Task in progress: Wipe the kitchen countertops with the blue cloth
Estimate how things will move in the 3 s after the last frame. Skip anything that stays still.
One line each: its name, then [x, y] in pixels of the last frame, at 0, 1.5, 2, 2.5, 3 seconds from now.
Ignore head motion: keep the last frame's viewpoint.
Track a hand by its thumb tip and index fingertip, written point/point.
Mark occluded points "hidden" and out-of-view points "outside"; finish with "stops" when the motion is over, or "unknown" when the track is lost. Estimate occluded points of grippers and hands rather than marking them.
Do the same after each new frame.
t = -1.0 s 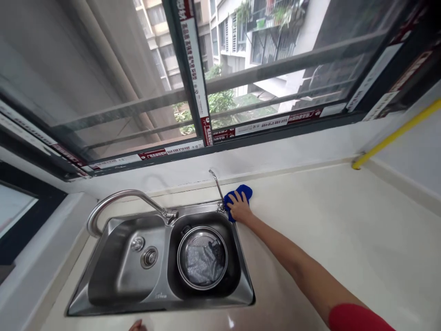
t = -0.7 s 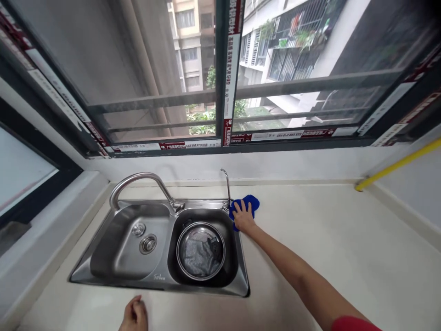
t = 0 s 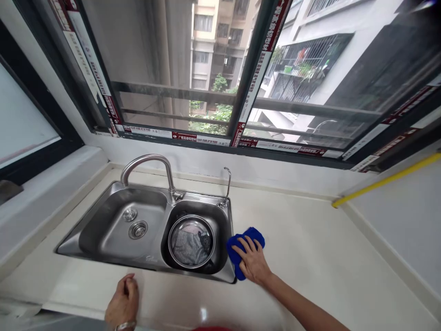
blue cloth: [245, 249] [240, 209] [241, 230] [238, 224] [229, 215]
right hand: [241, 261]/[232, 246] [231, 215]/[229, 209] [232, 237]/[229, 226] [228, 224]/[229, 222] [224, 219]/[220, 212]

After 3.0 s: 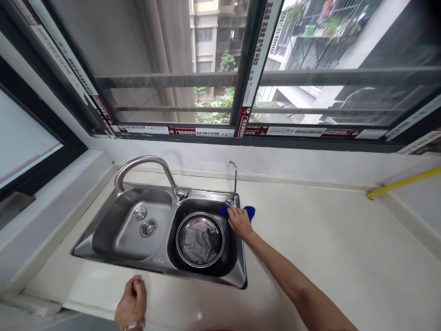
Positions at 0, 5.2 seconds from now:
blue cloth: [238, 213] [177, 215]
left hand: [137, 278]/[138, 279] [125, 283]/[129, 282]
right hand: [231, 217]/[227, 210] [176, 201]/[185, 206]

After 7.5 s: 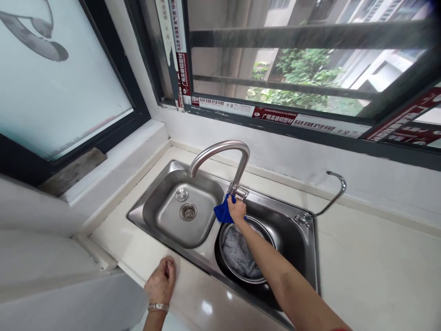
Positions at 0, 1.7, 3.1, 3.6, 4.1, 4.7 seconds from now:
blue cloth: hidden [230, 207] [232, 208] [227, 210] [283, 261] outside

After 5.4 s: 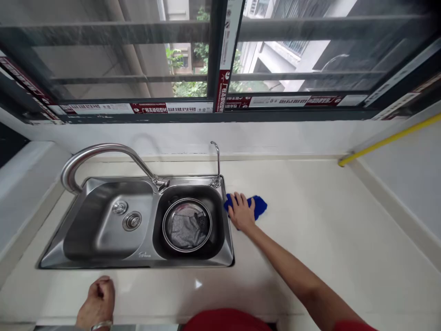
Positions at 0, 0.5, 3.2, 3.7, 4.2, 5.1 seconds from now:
blue cloth: [246, 206] [238, 175] [220, 166] [234, 167] [227, 173] [233, 181]
right hand: [230, 205]/[229, 193] [225, 173]/[229, 165] [210, 166]/[210, 165] [224, 166]/[222, 162] [219, 180]/[214, 177] [222, 183]/[221, 178]

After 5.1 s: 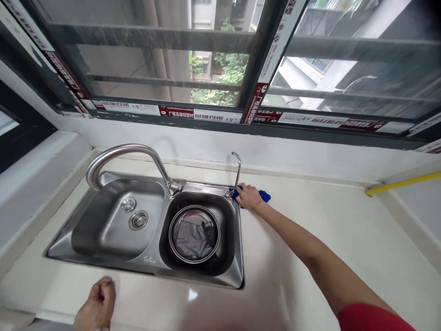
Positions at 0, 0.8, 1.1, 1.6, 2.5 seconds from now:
blue cloth: [250, 195] [251, 212] [254, 231] [254, 205] [251, 200]
right hand: [238, 195]/[237, 189] [240, 211]/[238, 204] [242, 231]/[238, 224] [246, 207]/[236, 202] [241, 200]/[237, 195]

